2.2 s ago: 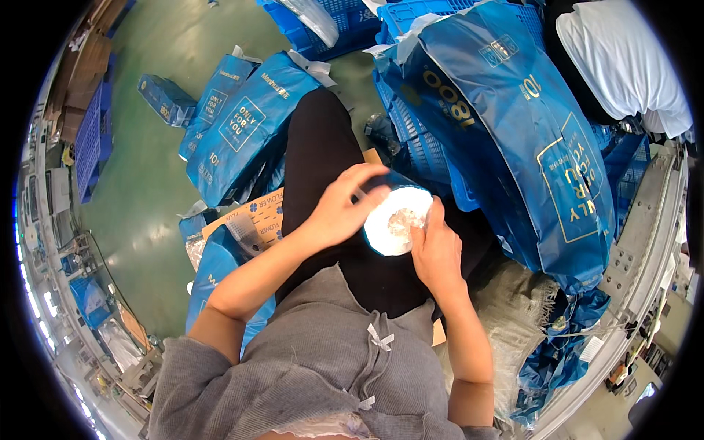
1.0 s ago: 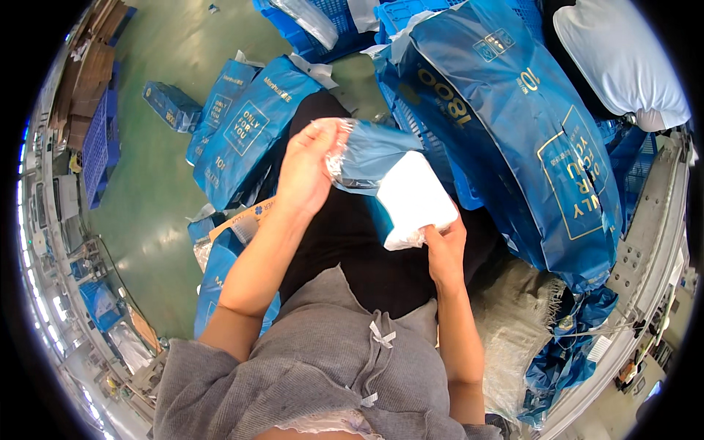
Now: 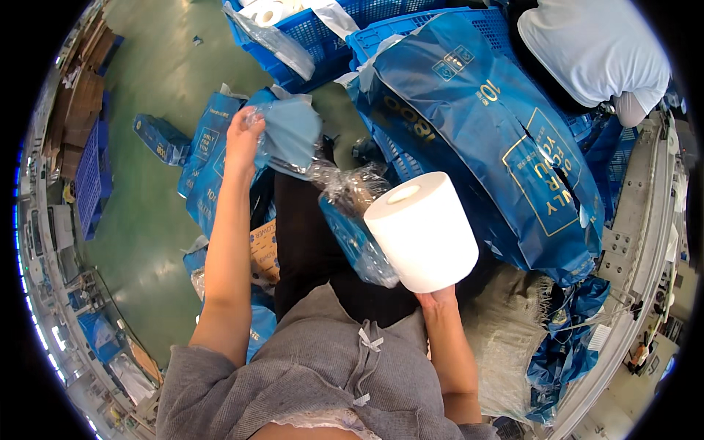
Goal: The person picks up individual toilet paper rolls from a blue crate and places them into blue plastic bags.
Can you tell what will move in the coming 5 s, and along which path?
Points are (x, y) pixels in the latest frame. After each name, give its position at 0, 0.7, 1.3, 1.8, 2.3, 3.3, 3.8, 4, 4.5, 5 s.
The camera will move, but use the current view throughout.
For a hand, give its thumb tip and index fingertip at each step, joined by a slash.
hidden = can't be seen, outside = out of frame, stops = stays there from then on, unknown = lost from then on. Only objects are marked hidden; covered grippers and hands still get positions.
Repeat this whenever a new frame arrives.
white toilet paper roll: (422, 232) (389, 196) (401, 200) (407, 213) (412, 212) (408, 211) (419, 217) (418, 214) (425, 220) (649, 302)
blue and clear plastic roll wrapper: (324, 176) (467, 257) hidden hidden hidden hidden hidden hidden hidden hidden
left hand: (258, 117)/(256, 108) (366, 162)/(374, 150) (384, 179)/(383, 161) (384, 217)/(382, 168) (387, 210)/(384, 169) (391, 211)/(385, 168) (394, 235)/(394, 176) (395, 222)/(391, 172) (401, 227)/(399, 178) (422, 246)/(436, 216)
right hand: (435, 235)/(422, 219) (480, 283)/(490, 275) (461, 297)/(464, 293) (428, 243)/(453, 211) (414, 259)/(455, 220) (408, 260)/(451, 221) (433, 249)/(461, 216) (413, 259)/(459, 222) (424, 258)/(465, 222) (645, 338)/(650, 325)

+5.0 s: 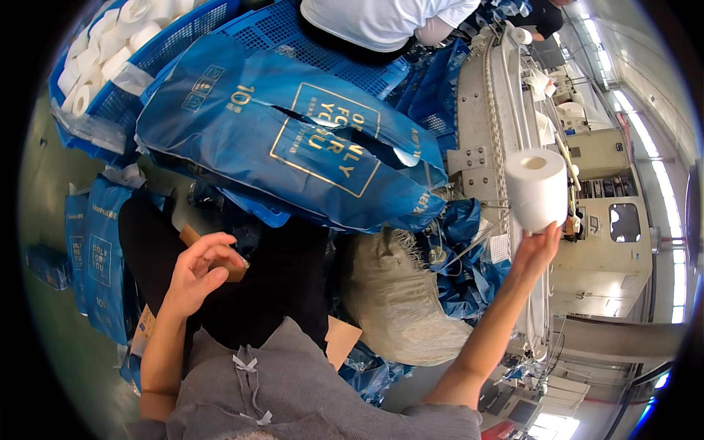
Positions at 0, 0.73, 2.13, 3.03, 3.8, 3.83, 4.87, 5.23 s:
white toilet paper roll: (537, 190) (542, 223) hidden hidden hidden hidden hidden hidden
white toilet paper roll: hidden hidden (238, 263) (208, 288) (201, 288) (209, 282) (222, 242) (209, 280)
blue and clear plastic roll wrapper: hidden hidden (211, 260) (218, 309) (178, 276) (173, 273) (158, 228) (200, 228)
left hand: (226, 274)/(233, 238) (217, 270)/(222, 247) (187, 238)/(211, 220) (197, 285)/(188, 261) (151, 277)/(158, 259) (146, 276)/(153, 259) (129, 245)/(125, 230) (182, 229)/(192, 227)
right hand: (554, 223)/(553, 208) (545, 223)/(549, 227) (270, 310)/(266, 271) (216, 267)/(224, 269) (219, 281)/(218, 248) (224, 278)/(222, 245) (246, 255)/(253, 221) (234, 278)/(226, 248)

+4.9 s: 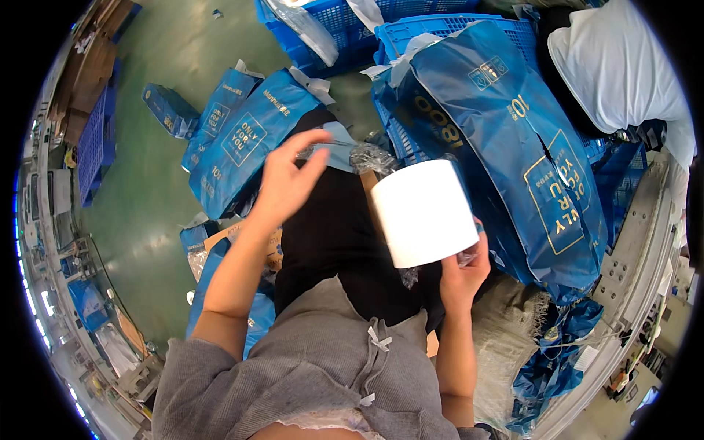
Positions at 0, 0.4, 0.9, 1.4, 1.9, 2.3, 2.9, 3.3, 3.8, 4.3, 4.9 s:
white toilet paper roll: (425, 213) (388, 237) (365, 211) (331, 158) (383, 162) (397, 185) (407, 201) (414, 206) (414, 204) (421, 203) (430, 204)
blue and clear plastic roll wrapper: (365, 158) (416, 189) (438, 172) hidden hidden hidden hidden hidden hidden hidden hidden
left hand: (323, 153)/(326, 136) (393, 177)/(393, 178) (339, 175)/(359, 178) (312, 163)/(333, 155) (332, 156)/(355, 152) (362, 172)/(357, 164) (388, 197)/(371, 168) (393, 231)/(386, 172) (396, 211)/(384, 163) (400, 226)/(391, 169) (386, 207)/(385, 197)
right hand: (442, 240)/(465, 215) (415, 252)/(433, 224) (466, 228)/(467, 185) (399, 179)/(416, 146) (415, 197)/(430, 164) (445, 209)/(443, 189) (429, 229)/(431, 207) (434, 233)/(430, 214) (411, 250)/(425, 221) (428, 244)/(431, 223) (433, 244)/(442, 222)

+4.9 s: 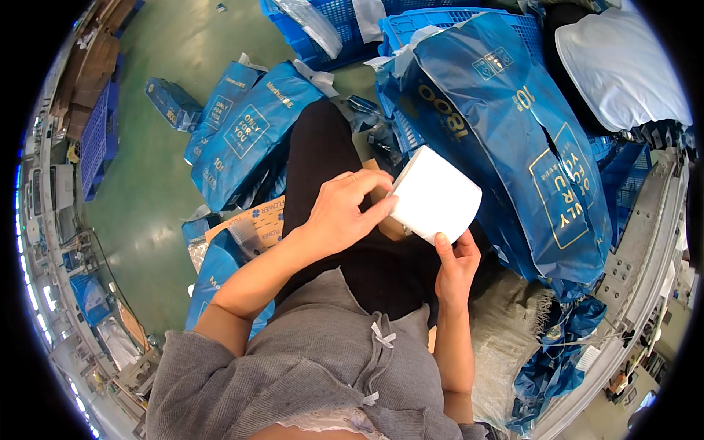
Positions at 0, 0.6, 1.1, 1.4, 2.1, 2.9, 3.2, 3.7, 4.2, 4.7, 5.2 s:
white toilet paper roll: (433, 196) (429, 198) (424, 198) (416, 201) (423, 205) (425, 200) (424, 203) (418, 201) (409, 199) (418, 206) (426, 204)
left hand: (388, 198)/(387, 187) (382, 188)/(383, 181) (385, 184)/(386, 180) (386, 172)/(396, 178) (396, 202)/(401, 186) (393, 203)/(401, 180) (398, 196)/(404, 183) (395, 190)/(401, 182) (390, 201)/(394, 186) (397, 216)/(403, 193) (388, 221)/(401, 193)
right hand: (436, 236)/(445, 215) (430, 238)/(444, 215) (422, 243)/(439, 217) (409, 250)/(429, 222) (456, 228)/(440, 215) (423, 247)/(431, 218) (431, 248)/(434, 220) (422, 244)/(425, 218) (405, 238)/(414, 217) (427, 231)/(425, 218) (416, 244)/(428, 224)

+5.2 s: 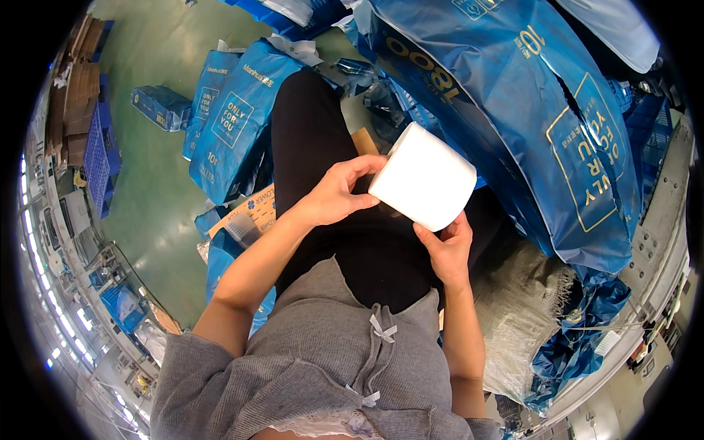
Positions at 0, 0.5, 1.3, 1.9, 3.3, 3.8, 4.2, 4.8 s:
white toilet paper roll: (425, 177) (428, 183) (444, 202) (427, 191) (415, 196) (409, 186) (403, 188) (373, 214)
left hand: (380, 203)/(393, 168) (371, 202)/(390, 178) (397, 232)/(414, 187) (393, 201)/(403, 173) (391, 184)/(401, 178) (373, 202)/(385, 190) (367, 225)/(367, 219) (326, 68)/(332, 59)
right hand: (416, 224)/(430, 199) (418, 236)/(438, 205) (483, 226)/(462, 207) (429, 253)/(440, 210) (440, 225)/(435, 204) (443, 199)/(427, 188) (446, 199)/(430, 187) (409, 232)/(401, 209)

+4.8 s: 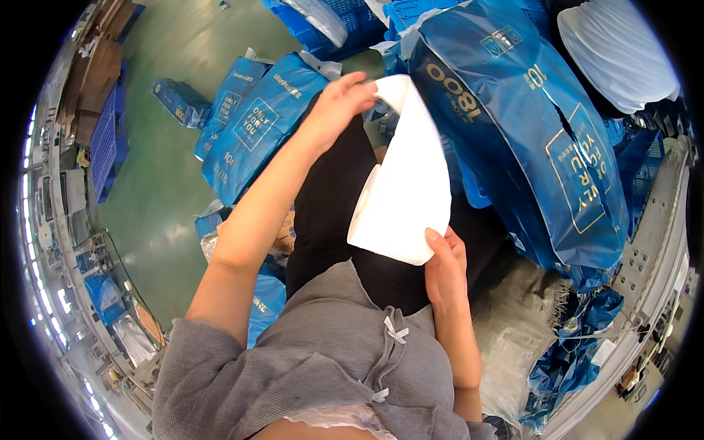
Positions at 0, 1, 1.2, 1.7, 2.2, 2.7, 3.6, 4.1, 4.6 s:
white toilet paper roll: (396, 214) (425, 222) (423, 232) (411, 237) (404, 235) (397, 149) hidden hidden hidden
toilet paper roll in blue wrapper: hidden hidden hidden hidden hidden hidden (567, 168) (557, 158) (641, 236)
large blue printed plastic bag: (519, 132) (519, 132) (519, 132) (519, 132) (519, 132) (519, 132) (538, 131) (538, 134) (539, 124)
left hand: (369, 82)/(370, 77) (304, 56)/(304, 37) (318, 96)/(320, 74) (403, 193)/(379, 194) (385, 176)/(373, 185) (359, 158)/(376, 147) (504, 164)/(539, 129) (509, 154)/(536, 127) (538, 151)/(550, 124)
right hand: (429, 230)/(419, 213) (458, 216)/(449, 208) (450, 224)/(441, 216) (440, 210)/(428, 220) (439, 209)/(425, 220) (472, 191)/(448, 177) (559, 194)/(576, 186) (557, 174)/(571, 179) (635, 285)/(655, 270)

